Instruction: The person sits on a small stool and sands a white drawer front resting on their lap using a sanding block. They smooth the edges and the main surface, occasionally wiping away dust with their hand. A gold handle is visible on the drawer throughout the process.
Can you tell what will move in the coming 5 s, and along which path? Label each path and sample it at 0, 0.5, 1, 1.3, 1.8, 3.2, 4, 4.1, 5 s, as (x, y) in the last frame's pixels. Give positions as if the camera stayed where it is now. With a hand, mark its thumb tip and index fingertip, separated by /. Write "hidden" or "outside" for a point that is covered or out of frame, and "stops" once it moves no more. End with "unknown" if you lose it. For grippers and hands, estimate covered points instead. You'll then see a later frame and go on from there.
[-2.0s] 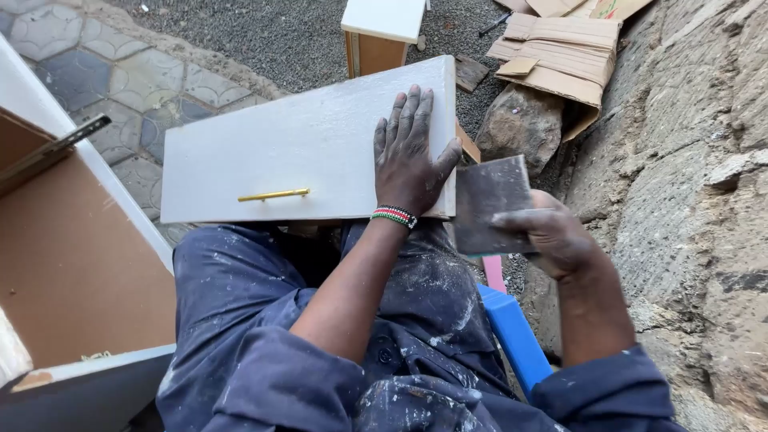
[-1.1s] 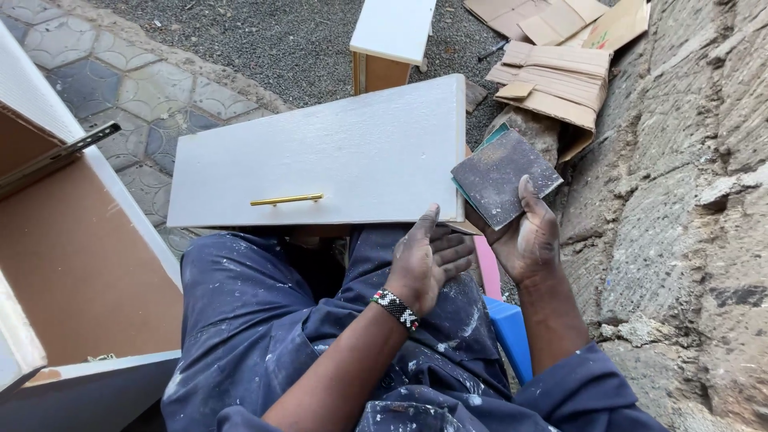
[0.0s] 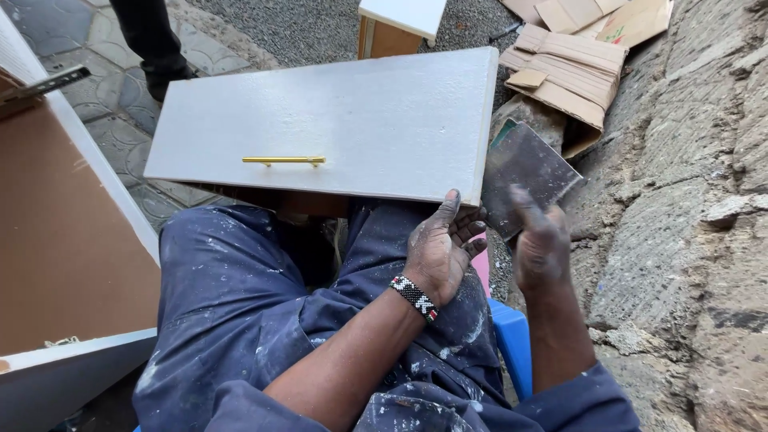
dark square sanding block: (528, 175) (524, 175) (520, 173) (519, 192) (504, 192) (505, 206) (497, 211) stops
left hand: (456, 192)/(476, 206) (451, 196)/(466, 222) (448, 188)/(449, 212) (434, 181)/(460, 196) (436, 177)/(457, 191) (434, 187)/(456, 195) (432, 188)/(458, 190) stops
right hand: (520, 190)/(525, 216) (469, 198)/(482, 194) (457, 195)/(474, 187) (487, 226)/(492, 235) (489, 204)/(489, 202) (496, 223)/(498, 224) (489, 226)/(493, 233) (489, 222)/(506, 212) (490, 216)/(505, 212)

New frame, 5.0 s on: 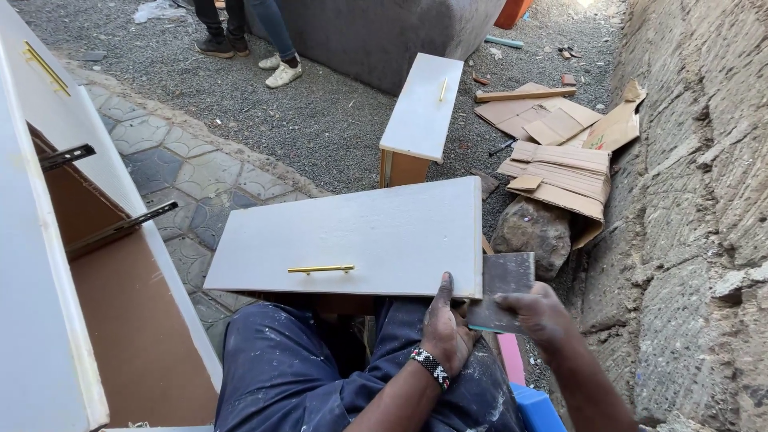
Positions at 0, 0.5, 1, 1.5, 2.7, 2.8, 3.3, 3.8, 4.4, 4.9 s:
dark square sanding block: (503, 292) (502, 283) (502, 280) (498, 293) (495, 273) (496, 275) (497, 266) stops
left hand: (446, 275)/(464, 275) (445, 272)/(465, 274) (445, 279)/(467, 278) (443, 274)/(463, 282) (440, 271)/(466, 286) (442, 270)/(460, 289) (441, 271)/(465, 286) (432, 267)/(446, 279) (429, 266)/(431, 275) (430, 265)/(432, 276)
right hand: (498, 299)/(512, 296) (493, 291)/(505, 292) (491, 289)/(483, 290) (485, 305)/(494, 315) (508, 259)/(479, 264) (510, 263)/(483, 269) (507, 256)/(485, 261) (499, 261)/(497, 291) (491, 245)/(491, 272) (508, 254)/(489, 255)

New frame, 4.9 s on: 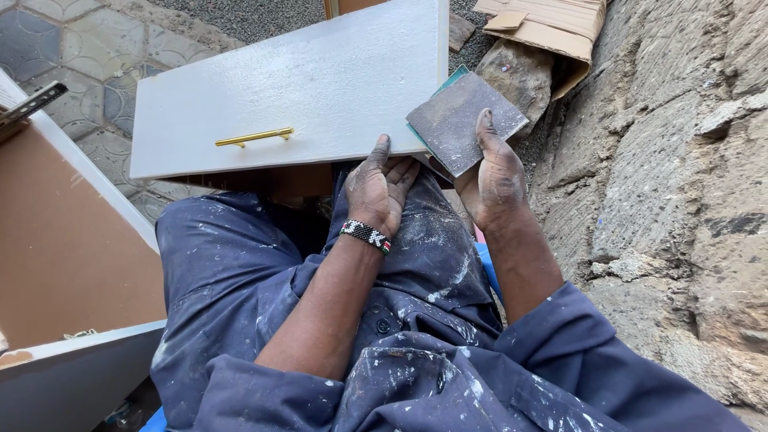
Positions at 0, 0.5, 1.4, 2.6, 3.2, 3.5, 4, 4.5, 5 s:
white drawer with gold handle: (294, 94) (297, 97) (293, 99) (347, 74) (360, 96) (361, 98) (350, 99) (300, 103) (289, 108)
dark square sanding block: (467, 122) (490, 112) (468, 93) (479, 91) (488, 99) (465, 101) (463, 105) (455, 118) (450, 162)
left hand: (388, 129)/(392, 143) (387, 131)/(390, 147) (388, 136)/(390, 148) (445, 25)/(415, 8) (435, 22)/(401, 32) (437, 22)/(403, 33) (439, 16)/(408, 35) (453, 18)/(414, 30) (454, 9)/(416, 31)
right hand: (482, 103)/(459, 108) (519, 108)/(475, 102) (437, 107)/(446, 107) (460, 120)/(457, 111) (476, 126)/(472, 118) (455, 117)/(457, 78) (459, 119)/(460, 88) (433, 131)/(449, 95) (420, 167)/(451, 140)

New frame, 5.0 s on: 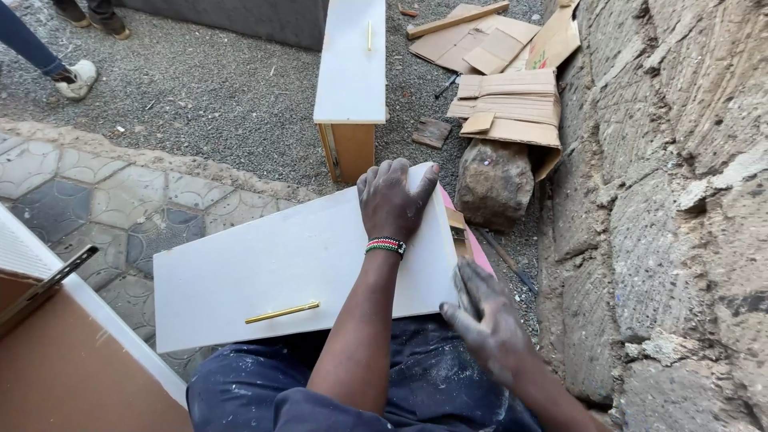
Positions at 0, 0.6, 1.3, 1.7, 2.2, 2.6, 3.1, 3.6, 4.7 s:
white drawer with gold handle: (310, 264) (308, 269) (306, 272) (300, 277) (297, 275) (299, 280) (309, 271) stops
dark square sanding block: (464, 293) (465, 274) (453, 243) (460, 265) (467, 299) (453, 242) (443, 221) (459, 295) (446, 213)
left hand: (440, 167)/(410, 180) (437, 170)/(413, 185) (437, 167)/(408, 181) (435, 170)/(411, 184) (431, 171)/(411, 182) (418, 166)/(408, 184) (412, 165)/(401, 185) (409, 170)/(406, 181) (426, 185)/(401, 168)
right hand: (439, 307)/(460, 268) (453, 281)/(458, 249) (440, 254)/(445, 228) (446, 275)/(458, 236) (458, 309)/(465, 273) (445, 243)/(448, 212) (429, 217)/(435, 182) (455, 300)/(459, 261) (440, 215)/(438, 187)

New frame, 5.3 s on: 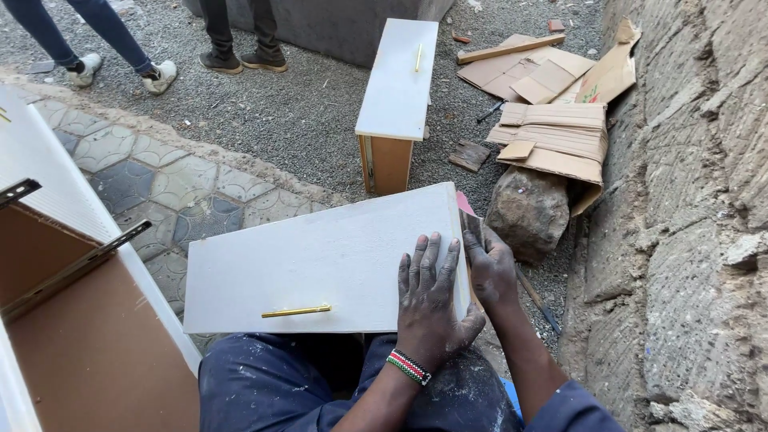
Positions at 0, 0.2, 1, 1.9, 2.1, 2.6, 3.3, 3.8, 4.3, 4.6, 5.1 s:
dark square sanding block: (473, 238) (477, 238) (477, 237) (476, 241) (475, 240) (474, 244) (485, 240) (479, 240) (477, 240) (479, 242) (484, 259)
left hand: (471, 312)/(456, 241) (466, 284)/(451, 229) (459, 204)/(448, 174) (465, 209)/(436, 175) (463, 191)/(440, 187) (453, 179)/(445, 188) (470, 298)/(438, 237) (466, 303)/(441, 243) (449, 193)/(426, 177) (458, 239)/(421, 195) (467, 337)/(448, 271)
right hand: (460, 221)/(454, 229) (464, 226)/(457, 228) (464, 225)/(457, 224) (458, 226)/(454, 223) (455, 224)/(460, 222) (464, 224)/(459, 223) (479, 214)/(472, 220) (480, 222)/(474, 222) (474, 220)/(470, 221) (468, 215)/(460, 206) (456, 250)/(479, 206)

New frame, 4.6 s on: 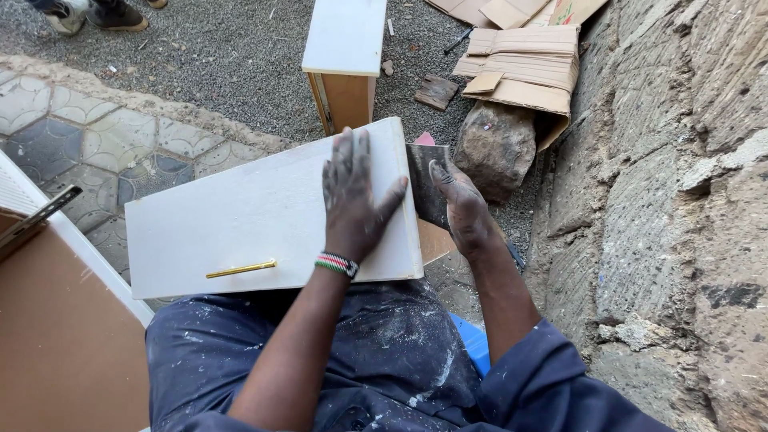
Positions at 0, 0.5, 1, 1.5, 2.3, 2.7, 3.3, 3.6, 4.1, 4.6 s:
white drawer with gold handle: (276, 218) (259, 226) (232, 232) (241, 227) (241, 228) (250, 223) (251, 215) (257, 214) stops
dark square sanding block: (430, 182) (433, 201) (447, 268) (432, 196) (431, 196) (431, 172) (434, 270) (439, 264) (442, 271) (418, 165)
left hand: (408, 181)/(366, 134) (421, 282)/(397, 217) (398, 272)/(379, 206) (416, 267)/(384, 208) (419, 276)/(381, 213) (409, 263)/(381, 212) (380, 167)/(364, 135) (381, 108)/(384, 141) (359, 112)/(351, 156) (354, 115)/(353, 157)
right hand: (415, 153)/(409, 143) (399, 194)/(427, 142) (414, 251)/(459, 213) (399, 178)/(435, 139) (402, 185)/(434, 156) (405, 153)/(441, 130) (415, 260)/(449, 230) (419, 254)/(446, 226) (421, 276)/(421, 248) (394, 139)/(425, 116)

